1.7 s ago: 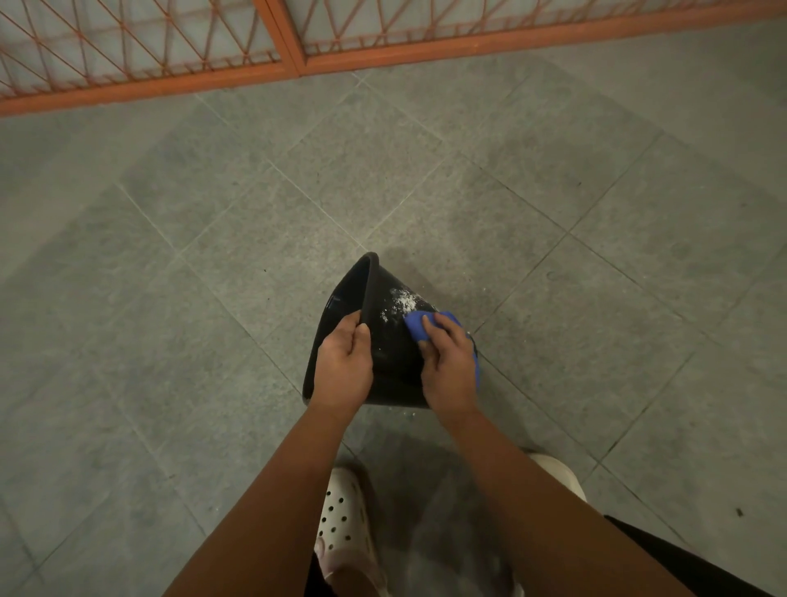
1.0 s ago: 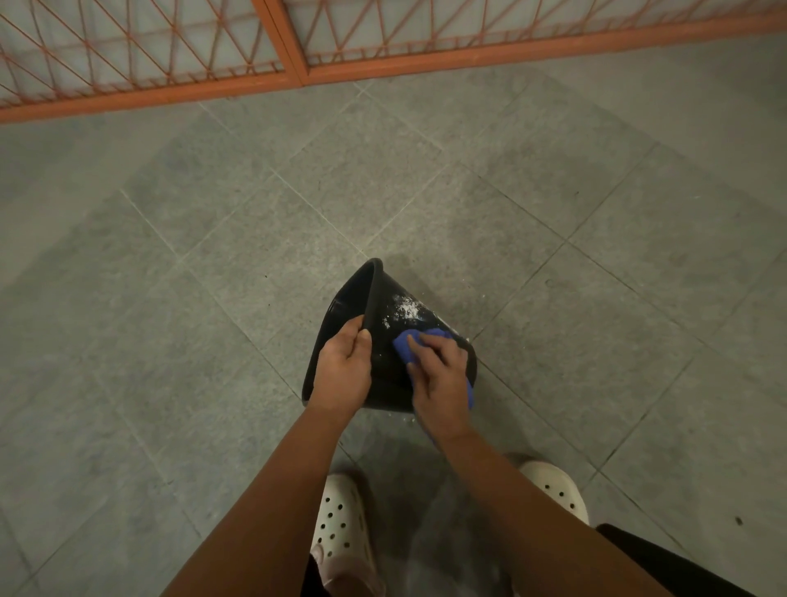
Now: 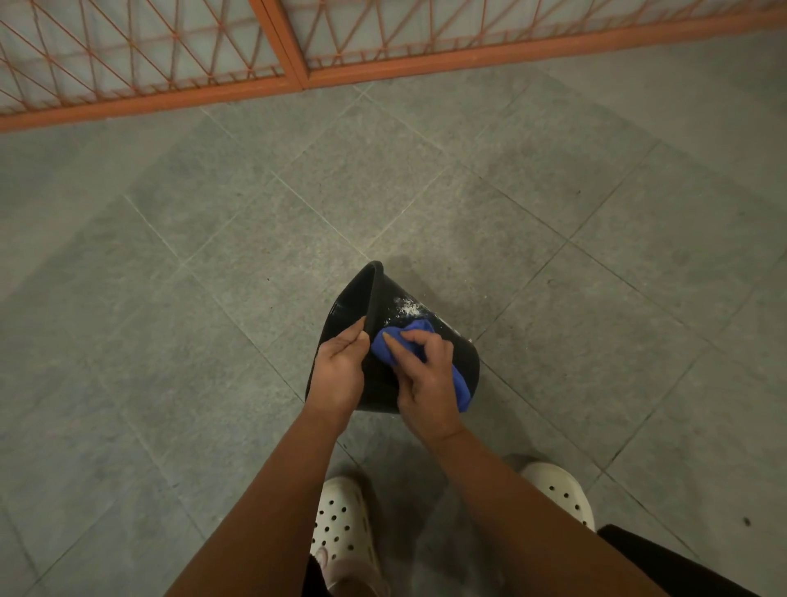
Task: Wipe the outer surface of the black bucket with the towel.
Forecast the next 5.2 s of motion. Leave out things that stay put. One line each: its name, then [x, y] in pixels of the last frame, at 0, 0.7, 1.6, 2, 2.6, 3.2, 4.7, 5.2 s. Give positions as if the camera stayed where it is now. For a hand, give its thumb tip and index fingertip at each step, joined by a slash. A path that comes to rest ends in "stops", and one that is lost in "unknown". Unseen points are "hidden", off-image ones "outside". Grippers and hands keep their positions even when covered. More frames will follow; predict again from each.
blue towel: [413, 347] [419, 334] [425, 344] [414, 329] [421, 338] [401, 336] [434, 341] [451, 347]
left hand: [366, 336]/[385, 318] [372, 338]/[387, 319] [363, 329]/[379, 310] [368, 341]/[386, 313] [362, 339]/[368, 313] [358, 345]/[367, 319] [350, 337]/[353, 318] [358, 341]/[360, 318]
right hand: [401, 364]/[390, 334] [412, 330]/[414, 303] [412, 367]/[407, 333] [407, 351]/[400, 302] [409, 358]/[410, 321] [390, 353]/[387, 318] [431, 340]/[436, 321] [451, 342]/[457, 319]

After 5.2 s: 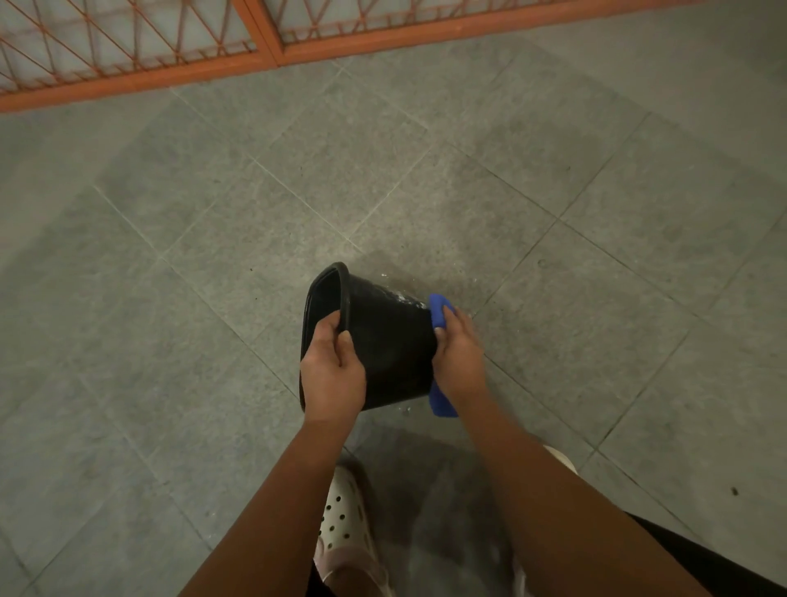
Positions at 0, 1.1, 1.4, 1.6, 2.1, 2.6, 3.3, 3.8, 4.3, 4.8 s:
black plastic bucket: [375, 340] [376, 341] [376, 351] [374, 351] [369, 352] [368, 345] [362, 345] [358, 344] [361, 343] [368, 357]
blue towel: [441, 332] [450, 371] [452, 360] [439, 337] [430, 332] [435, 333] [418, 331] [410, 317] [423, 344] [414, 338]
left hand: [344, 331]/[345, 306] [340, 334]/[351, 320] [328, 318]/[334, 303] [328, 321]/[333, 302] [331, 325]/[334, 306] [320, 326]/[334, 317] [334, 325]/[343, 303] [334, 326]/[350, 299] [323, 331]/[337, 301] [327, 331]/[342, 309]
right hand: [441, 327]/[447, 304] [454, 338]/[465, 315] [457, 351]/[460, 330] [443, 360]/[438, 329] [435, 355]/[434, 323] [434, 352]/[438, 327] [417, 355]/[415, 316] [414, 332]/[416, 304] [424, 333]/[426, 311] [413, 350]/[419, 322]

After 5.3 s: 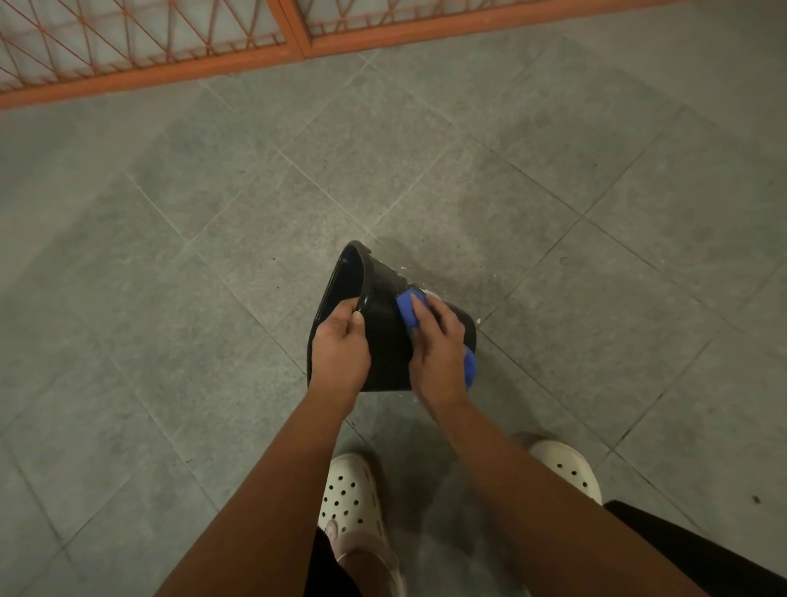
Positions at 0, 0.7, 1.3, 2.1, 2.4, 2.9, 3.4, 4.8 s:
black plastic bucket: [385, 329] [388, 326] [390, 344] [397, 339] [398, 330] [394, 325] [395, 329] [390, 302]
blue towel: [423, 316] [427, 314] [415, 338] [420, 309] [415, 299] [410, 302] [416, 309] [397, 300]
left hand: [353, 314]/[374, 301] [362, 315]/[381, 298] [360, 319]/[384, 297] [367, 321]/[387, 294] [368, 321]/[386, 293] [364, 323]/[379, 295] [359, 302]/[383, 306] [359, 319]/[372, 296]
right hand: [416, 329]/[417, 297] [418, 332]/[429, 294] [399, 350]/[378, 321] [422, 313]/[422, 278] [408, 315]/[403, 275] [408, 318]/[398, 279] [420, 325]/[414, 292] [396, 328]/[389, 284]

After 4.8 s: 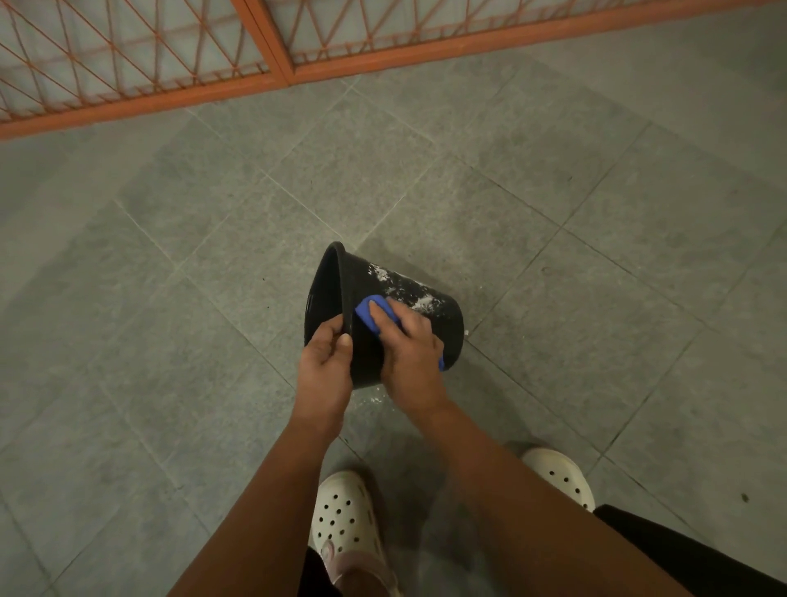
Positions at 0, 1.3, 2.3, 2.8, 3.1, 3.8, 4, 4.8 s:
blue towel: [384, 316] [388, 318] [408, 311] [416, 313] [404, 321] [420, 319] [407, 329] [436, 323]
right hand: [383, 344]/[375, 302] [365, 330]/[362, 313] [406, 337]/[402, 297] [410, 338]/[413, 298] [404, 333]/[403, 310] [418, 336]/[427, 305] [402, 356]/[396, 316] [430, 350]/[441, 311]

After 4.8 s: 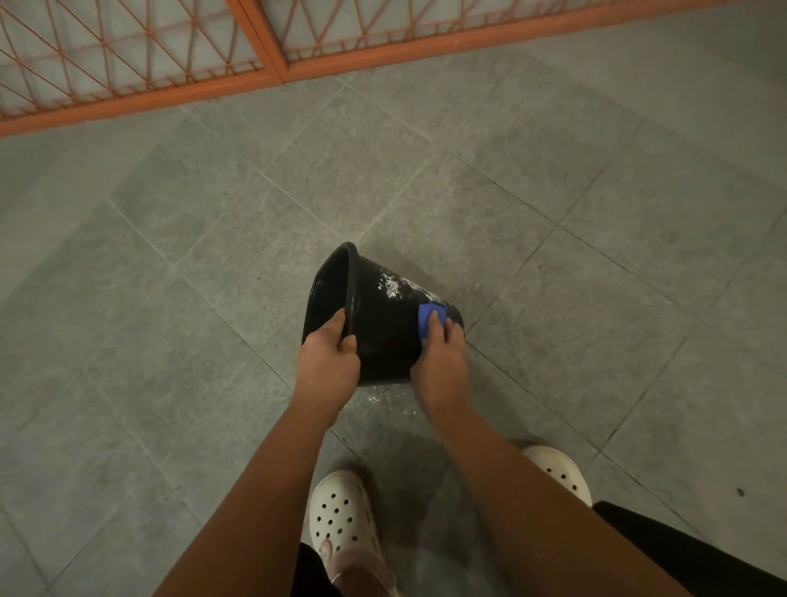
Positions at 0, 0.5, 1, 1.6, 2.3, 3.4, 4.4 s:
black plastic bucket: [376, 319] [375, 322] [376, 323] [373, 324] [374, 340] stops
blue towel: [433, 321] [439, 324] [440, 325] [428, 341] [421, 322] [440, 326] [446, 342]
left hand: [347, 335]/[344, 303] [345, 333]/[336, 302] [347, 336]/[340, 304] [347, 338]/[340, 306] [342, 327]/[350, 315] [341, 336]/[349, 324] [348, 337]/[353, 319]
right hand: [427, 348]/[438, 309] [432, 352]/[444, 311] [429, 353]/[450, 313] [420, 351]/[439, 314] [431, 350]/[424, 311] [445, 343]/[444, 315] [451, 348]/[453, 314]

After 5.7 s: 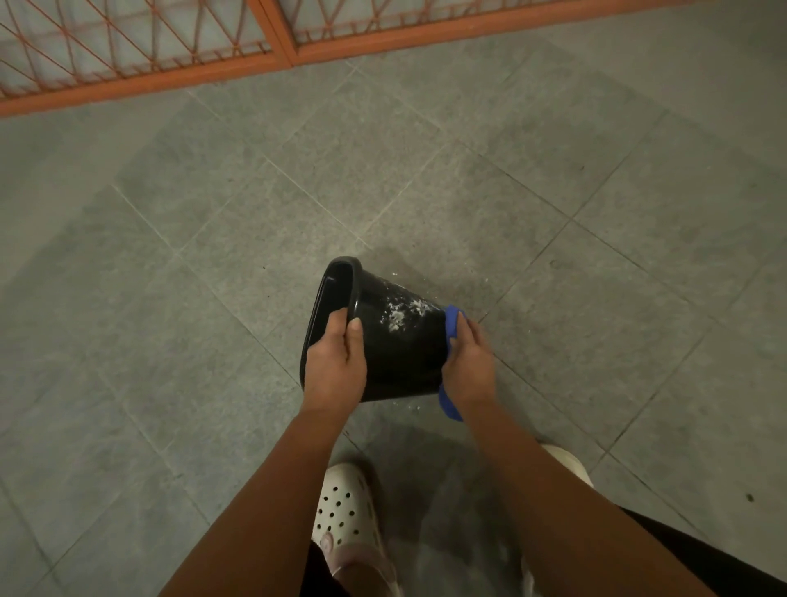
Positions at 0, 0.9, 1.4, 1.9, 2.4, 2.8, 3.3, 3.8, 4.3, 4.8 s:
blue towel: [451, 342] [453, 333] [454, 333] [446, 325] [442, 328] [439, 329] [439, 335] [437, 336] [434, 331] [432, 331]
left hand: [352, 319]/[356, 313] [352, 312]/[362, 324] [360, 315]/[370, 316] [361, 309]/[371, 312] [368, 314]/[358, 269] [356, 317]/[346, 274] [371, 326]/[362, 286] [371, 323]/[365, 284] stops
right hand: [456, 340]/[462, 310] [460, 337]/[460, 314] [458, 339]/[462, 317] [439, 339]/[447, 313] [424, 348]/[426, 311] [431, 343]/[432, 313] [428, 345]/[428, 318] [419, 352]/[420, 314] [420, 349]/[417, 303] [421, 343]/[415, 321]

